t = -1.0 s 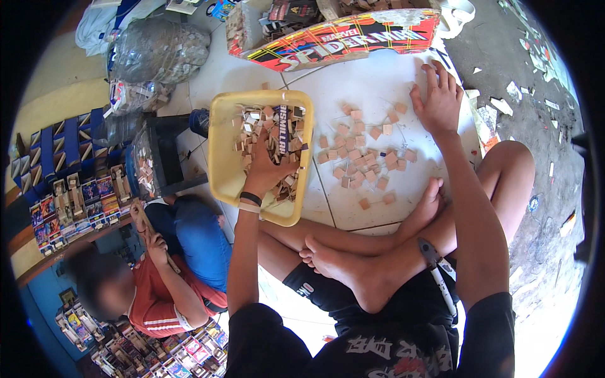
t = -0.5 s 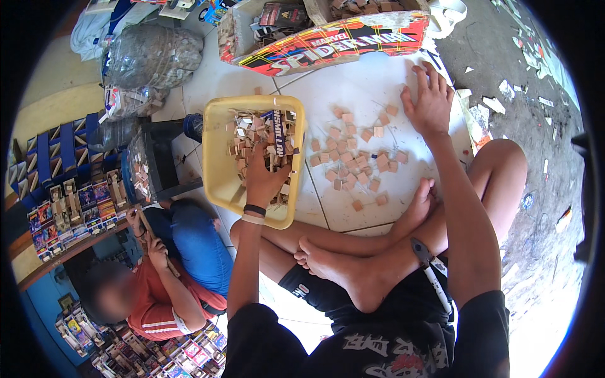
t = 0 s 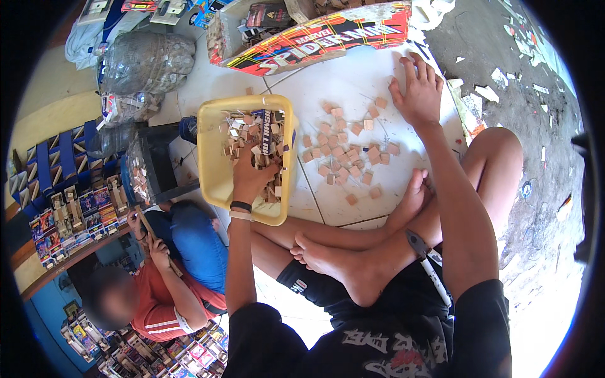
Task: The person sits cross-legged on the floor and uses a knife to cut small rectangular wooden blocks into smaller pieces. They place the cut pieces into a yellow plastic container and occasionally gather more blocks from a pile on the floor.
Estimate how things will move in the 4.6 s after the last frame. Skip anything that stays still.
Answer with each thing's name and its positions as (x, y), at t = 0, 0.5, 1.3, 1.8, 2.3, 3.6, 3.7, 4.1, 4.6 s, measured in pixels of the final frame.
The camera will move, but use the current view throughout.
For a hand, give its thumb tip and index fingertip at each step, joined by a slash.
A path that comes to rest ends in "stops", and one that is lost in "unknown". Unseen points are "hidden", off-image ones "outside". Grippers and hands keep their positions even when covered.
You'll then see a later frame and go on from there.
yellow plastic container: (246, 158) (246, 158) (246, 158) (246, 158) (246, 158) (246, 158) (246, 158) (230, 147) (232, 146)
handful of small wooden blocks: (258, 156) (250, 159) (246, 168) (335, 158) (361, 166) stops
left hand: (275, 165)/(256, 143) (263, 165)/(250, 146) (270, 182)/(245, 143) (343, 165)/(321, 140) (364, 190)/(354, 162) (263, 187)/(255, 171) (304, 179)/(296, 159) (293, 148)/(283, 134) (345, 141)/(346, 128)

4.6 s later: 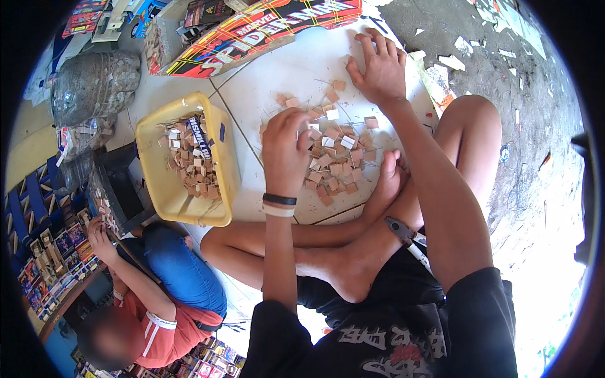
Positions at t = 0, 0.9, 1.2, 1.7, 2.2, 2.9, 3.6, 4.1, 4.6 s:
small white-faced wooden block: (347, 142) (347, 142) (347, 142) (347, 142) (347, 142) (347, 142) (344, 143) (285, 162) hidden
left hand: (304, 132)/(304, 119) (297, 149)/(295, 142) (272, 155)/(267, 156) (292, 157)/(283, 152) (279, 146)/(273, 154) (309, 112)/(306, 109) (335, 144)/(338, 136) (288, 143)/(294, 141) (319, 158)/(306, 154)

